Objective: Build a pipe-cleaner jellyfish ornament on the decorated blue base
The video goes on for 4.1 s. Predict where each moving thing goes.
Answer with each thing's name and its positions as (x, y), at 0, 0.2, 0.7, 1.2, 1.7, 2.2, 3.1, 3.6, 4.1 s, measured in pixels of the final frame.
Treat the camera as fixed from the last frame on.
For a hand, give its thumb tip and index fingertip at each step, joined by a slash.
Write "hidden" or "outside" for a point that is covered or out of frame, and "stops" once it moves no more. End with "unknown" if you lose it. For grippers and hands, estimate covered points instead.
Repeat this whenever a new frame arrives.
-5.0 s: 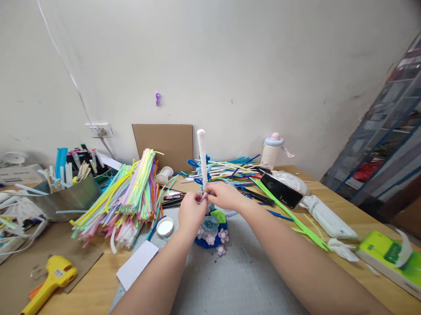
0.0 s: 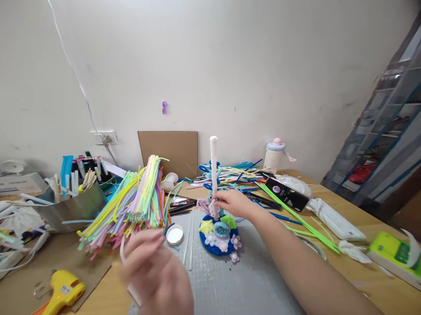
left hand: (195, 228)/(195, 214) (210, 221)/(212, 212) (217, 208)/(217, 214) (219, 202)/(218, 210) (220, 202)/(219, 212) (219, 202)/(218, 210) (219, 200)/(219, 209) (218, 204)/(218, 204) (215, 214)/(216, 214)

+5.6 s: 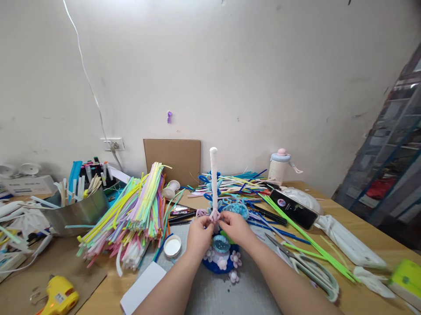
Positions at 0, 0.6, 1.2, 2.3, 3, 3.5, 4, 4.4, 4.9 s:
right hand: (220, 221)/(216, 222) (219, 218)/(217, 217) (217, 215)/(215, 215) (214, 211)/(216, 214) (216, 215)/(218, 217) stops

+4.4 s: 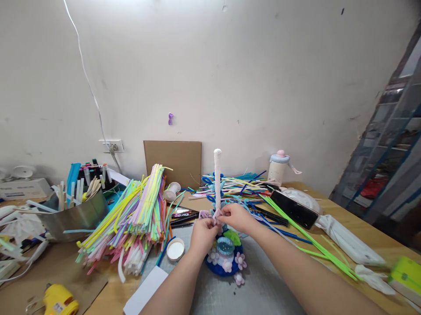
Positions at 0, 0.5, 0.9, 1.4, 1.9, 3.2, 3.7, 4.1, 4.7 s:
left hand: (221, 225)/(220, 231) (221, 225)/(220, 232) (223, 225)/(220, 232) (222, 226)/(221, 231) (222, 226)/(221, 230) (218, 243)/(224, 238) stops
right hand: (219, 218)/(223, 222) (221, 219)/(223, 223) (219, 215)/(218, 217) (218, 210)/(221, 214) (220, 209)/(221, 215) (235, 231)/(228, 234) (237, 229)/(230, 229) (236, 229)/(229, 229) (235, 229)/(227, 234)

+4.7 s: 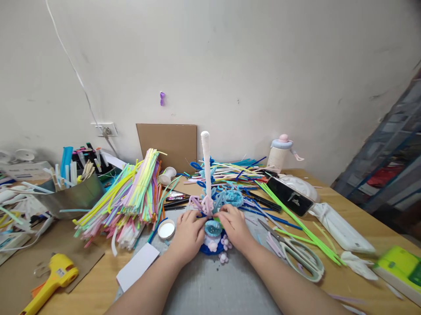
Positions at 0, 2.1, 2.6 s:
left hand: (201, 227)/(209, 219) (193, 241)/(189, 222) (194, 245)/(192, 225)

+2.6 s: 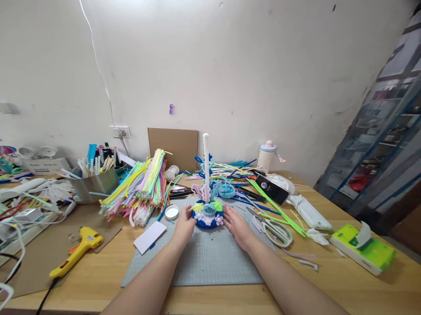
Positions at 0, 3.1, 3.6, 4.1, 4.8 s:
left hand: (195, 221)/(193, 207) (180, 213)/(183, 217) (182, 183)/(181, 177) unknown

